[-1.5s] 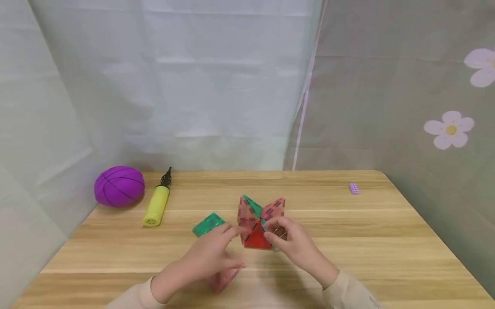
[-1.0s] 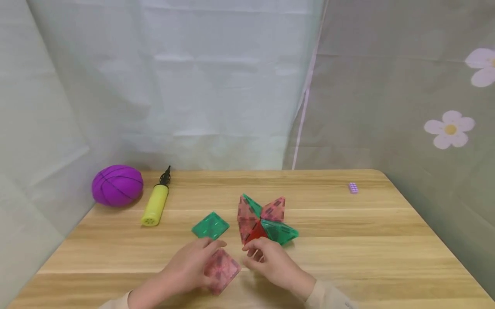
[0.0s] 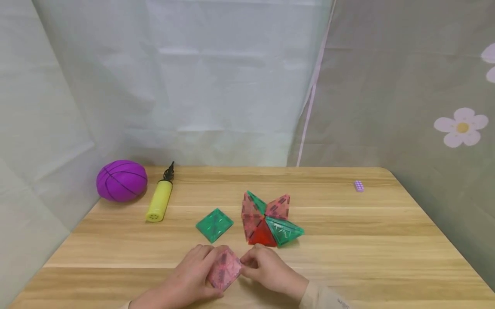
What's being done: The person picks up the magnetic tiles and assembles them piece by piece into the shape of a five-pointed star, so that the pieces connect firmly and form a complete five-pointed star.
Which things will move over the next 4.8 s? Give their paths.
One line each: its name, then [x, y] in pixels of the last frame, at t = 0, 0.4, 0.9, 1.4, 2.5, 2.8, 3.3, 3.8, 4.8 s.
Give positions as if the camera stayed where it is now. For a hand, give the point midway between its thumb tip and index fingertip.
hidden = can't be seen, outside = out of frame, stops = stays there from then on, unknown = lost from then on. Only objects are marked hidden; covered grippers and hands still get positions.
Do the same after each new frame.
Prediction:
pink magnetic tile pair: [224, 270] [225, 265] [239, 247] [254, 243] [261, 239] [262, 240] [263, 241] stops
left hand: [217, 271] [216, 266] [230, 250] [243, 247] [252, 242] [253, 243] [253, 245] [248, 240] [207, 221]
right hand: [231, 270] [232, 262] [247, 243] [262, 244] [266, 249] [266, 250] [266, 249] [263, 243] [224, 212]

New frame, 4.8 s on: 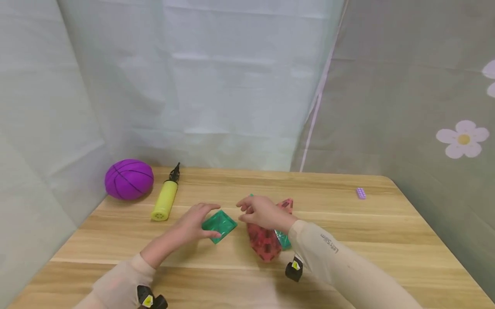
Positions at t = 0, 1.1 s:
right hand: [229, 213] [217, 220]

